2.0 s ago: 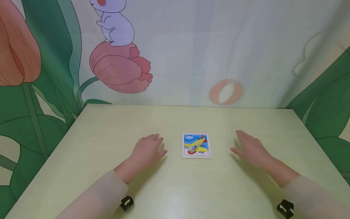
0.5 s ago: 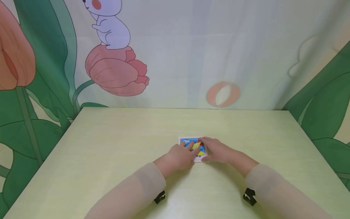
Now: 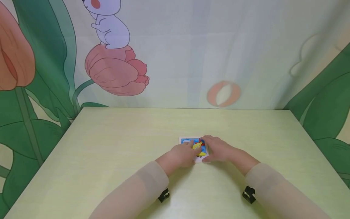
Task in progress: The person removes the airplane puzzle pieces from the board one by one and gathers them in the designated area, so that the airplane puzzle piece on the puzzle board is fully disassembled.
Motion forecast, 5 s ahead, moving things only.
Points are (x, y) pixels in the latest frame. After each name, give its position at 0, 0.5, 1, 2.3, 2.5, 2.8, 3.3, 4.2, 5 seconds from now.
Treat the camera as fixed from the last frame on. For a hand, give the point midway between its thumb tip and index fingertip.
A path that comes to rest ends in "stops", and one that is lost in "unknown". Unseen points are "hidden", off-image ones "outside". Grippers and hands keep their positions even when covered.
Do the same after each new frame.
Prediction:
puzzle piece with red and yellow airplane tail: (201, 142) (201, 142) (201, 142) (202, 143) (202, 143) (202, 143) (205, 144) (220, 143) (234, 144)
right hand: (200, 146) (200, 148) (202, 141) (201, 136) (202, 136) (202, 137) (205, 137) (218, 138) (230, 137)

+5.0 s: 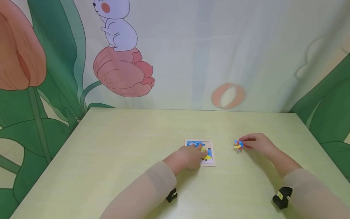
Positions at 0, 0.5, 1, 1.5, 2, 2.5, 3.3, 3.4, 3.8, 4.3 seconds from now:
puzzle piece with red and yellow airplane tail: (238, 145) (245, 146) (252, 146) (260, 147) (269, 146) (269, 146) (272, 147) stops
right hand: (235, 139) (240, 140) (247, 140) (255, 140) (263, 141) (263, 140) (266, 139) (266, 140) (267, 140) (270, 139)

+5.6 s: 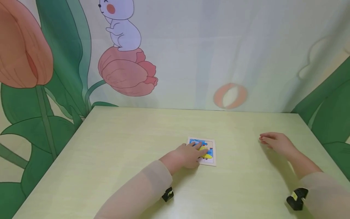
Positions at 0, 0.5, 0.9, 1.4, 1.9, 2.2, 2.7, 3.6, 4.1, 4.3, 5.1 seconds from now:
right hand: (254, 135) (246, 135) (241, 136) (235, 136) (227, 136) (220, 137) (209, 138) (205, 137) stops

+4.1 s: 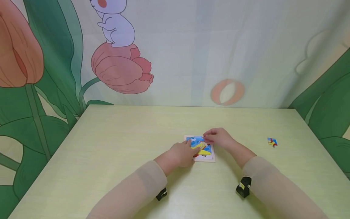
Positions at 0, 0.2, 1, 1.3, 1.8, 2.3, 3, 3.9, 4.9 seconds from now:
blue sky puzzle piece: (198, 140) (198, 140) (199, 139) (199, 139) (203, 139) (207, 139) (219, 137) (227, 138) (235, 137)
right hand: (202, 134) (201, 135) (200, 135) (200, 135) (205, 135) (209, 135) (220, 134) (228, 134) (235, 134)

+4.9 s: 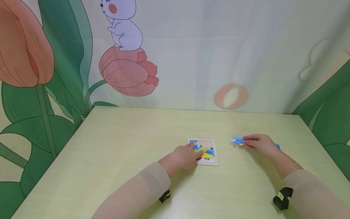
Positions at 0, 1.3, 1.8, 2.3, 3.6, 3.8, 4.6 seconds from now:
blue sky puzzle piece: (238, 141) (250, 139) (251, 141) (252, 143) stops
right hand: (238, 138) (249, 135) (250, 138) (250, 139) (255, 130) (249, 131) (224, 136)

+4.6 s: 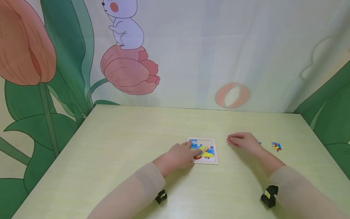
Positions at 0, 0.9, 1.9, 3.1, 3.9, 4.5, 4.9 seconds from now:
blue puzzle piece with white cloud: (193, 142) (193, 142) (194, 143) (197, 141) (209, 141) (215, 140) (219, 140)
right hand: (225, 135) (200, 139) (197, 136) (197, 135) (209, 135) (214, 135) (218, 134)

